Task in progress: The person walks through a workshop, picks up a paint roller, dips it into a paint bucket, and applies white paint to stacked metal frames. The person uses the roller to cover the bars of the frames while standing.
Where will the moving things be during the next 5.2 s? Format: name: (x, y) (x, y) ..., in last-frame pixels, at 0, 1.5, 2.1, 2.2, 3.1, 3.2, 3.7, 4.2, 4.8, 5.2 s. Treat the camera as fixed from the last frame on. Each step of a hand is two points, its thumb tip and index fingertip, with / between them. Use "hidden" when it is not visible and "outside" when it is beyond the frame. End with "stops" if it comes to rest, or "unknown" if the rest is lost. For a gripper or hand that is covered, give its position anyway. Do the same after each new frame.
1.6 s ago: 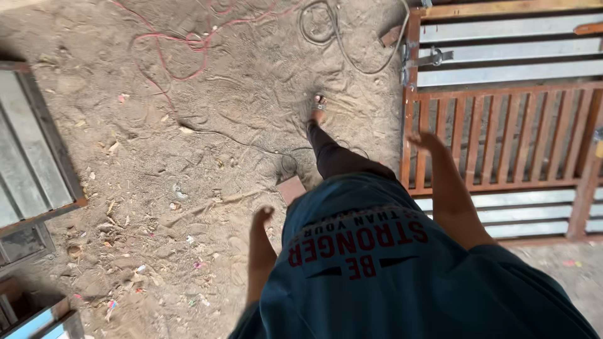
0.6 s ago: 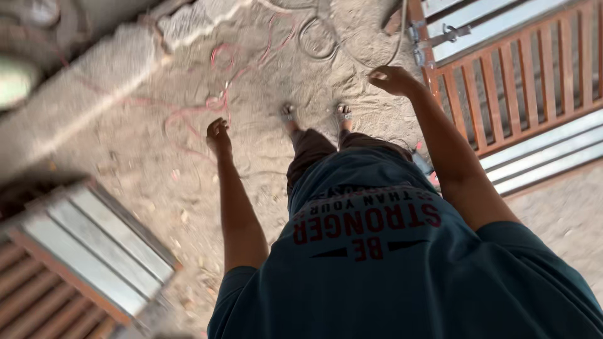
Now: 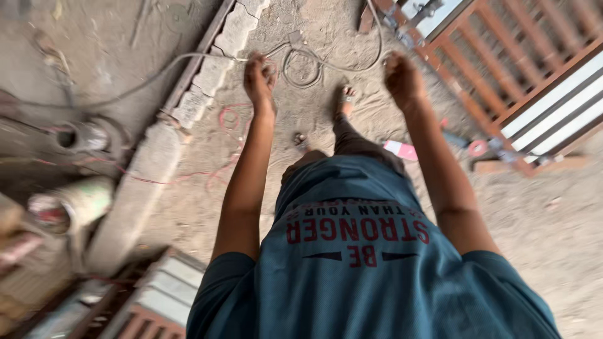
left hand: (254, 62)/(255, 54) outside outside outside unknown
right hand: (400, 53)/(391, 55) outside outside outside unknown

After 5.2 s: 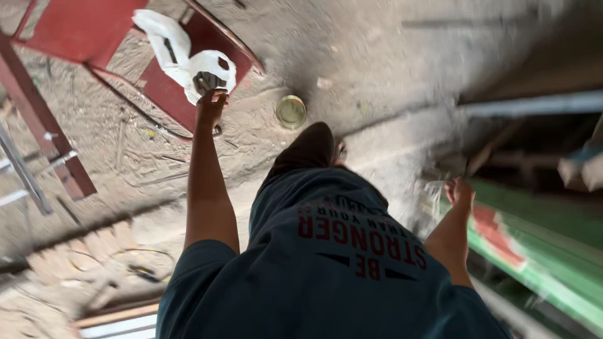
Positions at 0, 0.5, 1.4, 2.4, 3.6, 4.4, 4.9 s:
left hand: (233, 96)/(232, 93) (181, 35)/(188, 44) outside outside outside outside outside
right hand: (452, 166)/(447, 165) outside outside outside outside outside outside

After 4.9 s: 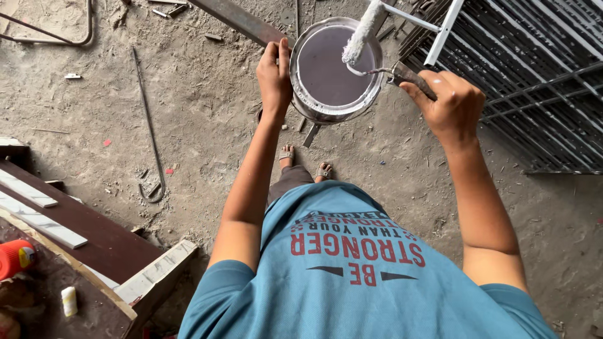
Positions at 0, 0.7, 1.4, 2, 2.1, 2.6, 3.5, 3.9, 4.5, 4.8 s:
small white paint roller: (384, 71) (422, 41) (436, 47) (406, 66) (405, 66) (395, 76) (416, 57) (396, 68) (410, 50) (389, 73)
right hand: (399, 85)/(423, 79) (433, 55)/(449, 61) (444, 81)/(422, 105) (413, 96)/(406, 116) (416, 95)/(408, 114) (416, 103)/(399, 118) (420, 87)/(404, 108) (405, 93)/(396, 117) (413, 79)/(398, 102) (404, 100)/(396, 122)

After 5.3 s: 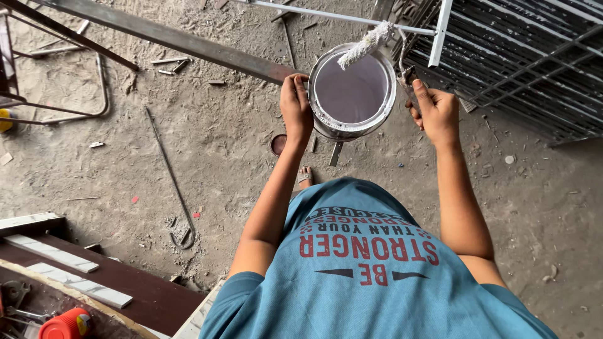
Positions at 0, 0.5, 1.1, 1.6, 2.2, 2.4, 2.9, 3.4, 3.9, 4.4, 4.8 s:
small white paint roller: (402, 62) (416, 99) (411, 61) (412, 88) (410, 52) (428, 59) (402, 69) (409, 55) (419, 70) (448, 79) (448, 76)
right hand: (416, 82)/(410, 109) (441, 124)/(428, 138) (425, 89)/(414, 102) (437, 112)/(423, 128) (427, 73)/(413, 91) (445, 86)/(426, 105) (426, 94)/(420, 113) (429, 80)/(415, 102) (438, 93)/(426, 112) (463, 106)/(436, 120) (459, 101)/(445, 127)

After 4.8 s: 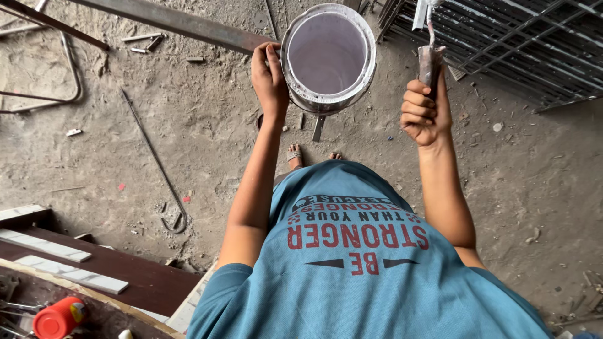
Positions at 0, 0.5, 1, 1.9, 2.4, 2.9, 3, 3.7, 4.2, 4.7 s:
small white paint roller: (432, 40) (390, 67) (282, 99) (216, 112) (219, 130) (232, 149) (231, 151) (221, 160) (214, 161) (153, 160)
round reddish-brown paint can lid: (261, 122) (261, 122) (261, 122) (261, 122) (257, 122) (271, 127) (273, 127) (276, 127) (234, 113) (179, 113)
left hand: (269, 50)/(277, 47) (271, 50)/(277, 46) (246, 105)/(255, 100) (224, 131)/(222, 124) (232, 134)/(225, 136) (243, 151)/(236, 154) (243, 152)/(235, 156) (234, 157)/(227, 163) (229, 161)/(221, 167) (175, 164)/(161, 168)
right hand: (443, 66)/(429, 96) (410, 89)/(393, 116) (307, 134)/(306, 144) (222, 120)/(227, 121) (257, 121)/(253, 105) (263, 120)/(262, 119) (265, 120)/(265, 120) (263, 119)/(265, 118) (238, 114)/(236, 112) (182, 109)/(174, 97)

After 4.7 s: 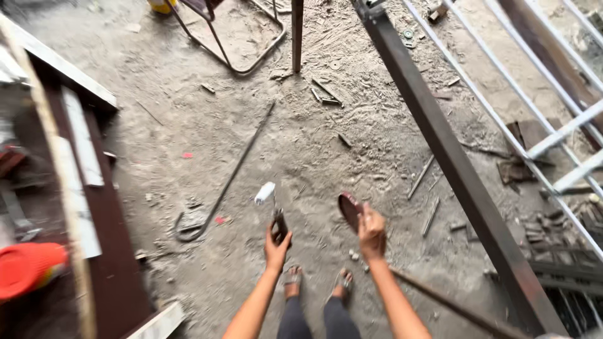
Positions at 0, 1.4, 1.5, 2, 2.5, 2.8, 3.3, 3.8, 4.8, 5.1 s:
small white paint roller: (276, 209) outside outside outside outside outside outside outside outside outside
round reddish-brown paint can lid: (351, 213) outside outside outside outside outside outside outside outside outside
left hand: (290, 234)/(272, 220) outside outside outside outside outside outside outside outside outside
right hand: (360, 216)/(367, 203) outside outside outside outside outside outside outside outside outside

